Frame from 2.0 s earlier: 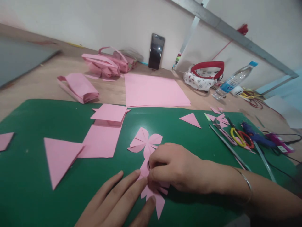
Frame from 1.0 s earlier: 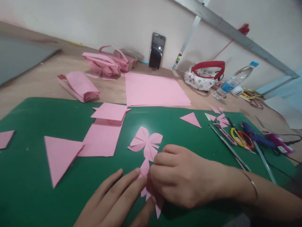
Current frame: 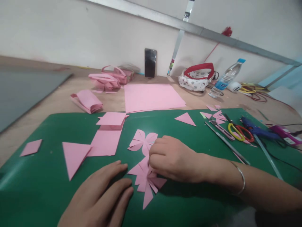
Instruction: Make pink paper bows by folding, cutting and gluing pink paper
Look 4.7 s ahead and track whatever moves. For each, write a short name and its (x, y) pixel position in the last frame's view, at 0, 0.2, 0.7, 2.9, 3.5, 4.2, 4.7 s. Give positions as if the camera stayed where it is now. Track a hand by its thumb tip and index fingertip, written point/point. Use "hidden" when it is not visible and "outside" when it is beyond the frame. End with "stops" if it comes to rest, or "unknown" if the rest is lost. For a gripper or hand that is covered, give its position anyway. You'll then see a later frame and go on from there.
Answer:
pointed pink paper bow cutout: (148, 177) (157, 168) (168, 191) (158, 156) (165, 161) (158, 144) (162, 152)
left hand: (128, 193)/(132, 183) (124, 195)/(126, 181) unknown
right hand: (151, 164)/(157, 168) (161, 156)/(169, 161) (173, 147)/(182, 148) (165, 153)/(167, 152) (169, 148)/(168, 149) (160, 152)/(162, 147) (166, 162)/(170, 158)

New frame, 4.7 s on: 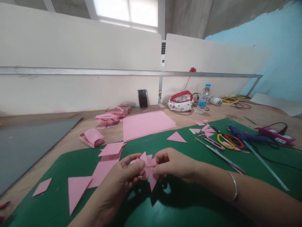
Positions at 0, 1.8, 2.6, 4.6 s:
pointed pink paper bow cutout: (148, 168) (149, 165) (148, 165) (134, 154)
pink craft knife: (213, 143) (213, 143) (208, 140) (147, 157)
left hand: (148, 160)/(143, 156) (152, 169)/(143, 158) (151, 164)/(150, 161) (136, 155)/(132, 154)
right hand: (155, 177)/(158, 174) (211, 130)/(211, 129) (212, 144)/(211, 139) (147, 162)/(142, 164)

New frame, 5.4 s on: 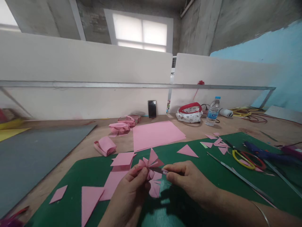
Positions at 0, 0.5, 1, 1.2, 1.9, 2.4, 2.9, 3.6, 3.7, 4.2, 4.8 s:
pointed pink paper bow cutout: (151, 167) (150, 167) (150, 167) (150, 166) (149, 167) (148, 165) (157, 178) (161, 184) (159, 182) (161, 186) (162, 193)
pink craft knife: (163, 172) (163, 171) (163, 171) (163, 170) (163, 171) (171, 168) (179, 172) (177, 180) (177, 178) (177, 178) (177, 183)
left hand: (151, 168)/(147, 167) (149, 169)/(148, 167) (149, 169)/(148, 168) (150, 171)/(149, 169) (148, 170)/(148, 168) (150, 164)/(147, 168) (161, 175)/(158, 174) (163, 181)/(162, 184) (161, 178)/(157, 183) (163, 183)/(158, 186) (164, 190)/(162, 189)
right hand: (163, 177)/(156, 178) (164, 176)/(157, 177) (164, 175)/(160, 181) (164, 175)/(159, 181) (164, 176)/(157, 178) (177, 173)/(171, 177) (185, 174)/(182, 180) (183, 183)/(181, 187) (183, 180)/(180, 185) (181, 182)/(178, 185) (182, 186)/(177, 188)

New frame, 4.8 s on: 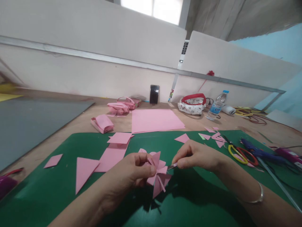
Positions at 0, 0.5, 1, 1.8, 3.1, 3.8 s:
pointed pink paper bow cutout: (157, 173) (159, 183) (158, 187) (155, 184) (153, 185) (159, 182)
pink craft knife: (173, 166) (173, 172) (172, 176) (169, 175) (168, 175) (175, 168)
left hand: (160, 171)/(157, 170) (161, 181)/(158, 181) (159, 185)/(157, 185) (158, 181)/(157, 181) (156, 182)/(157, 180) (160, 180)/(159, 179)
right hand: (178, 169)/(172, 170) (178, 176)/(172, 174) (177, 181)/(171, 180) (173, 180)/(170, 180) (170, 180)/(169, 181) (178, 178)/(173, 173)

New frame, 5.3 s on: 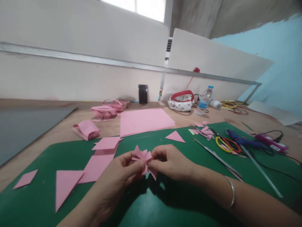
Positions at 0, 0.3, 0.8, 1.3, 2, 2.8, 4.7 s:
pointed pink paper bow cutout: (144, 160) (143, 162) (140, 158) (142, 159) (145, 163) (144, 164) (133, 165)
small pink paper offcut: hidden (157, 176) (161, 168) (157, 165) (155, 171) (154, 173) hidden
left hand: (150, 160)/(148, 159) (153, 161)/(150, 164) (147, 162)/(148, 157) (145, 167)/(149, 155) (154, 166)/(149, 166) (155, 169)/(150, 168) (138, 153)/(136, 157)
right hand: (150, 166)/(153, 168) (152, 171)/(156, 174) (156, 165)/(156, 165) (152, 162)/(155, 163) (152, 174)/(154, 171) (153, 174)/(154, 171) unknown

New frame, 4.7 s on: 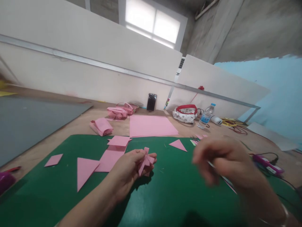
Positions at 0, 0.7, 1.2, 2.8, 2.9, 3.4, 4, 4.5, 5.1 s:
pointed pink paper bow cutout: (146, 161) (151, 154) (150, 157) (153, 157) (153, 157) (153, 159) (155, 158) (153, 159) (156, 158)
left hand: (150, 151)/(149, 154) (153, 156)/(153, 146) (153, 155)/(156, 150) (162, 160)/(160, 161) (162, 158)/(158, 163) (160, 156)/(160, 160) (163, 158)/(160, 160) (160, 157)/(158, 159) (161, 160)/(158, 162)

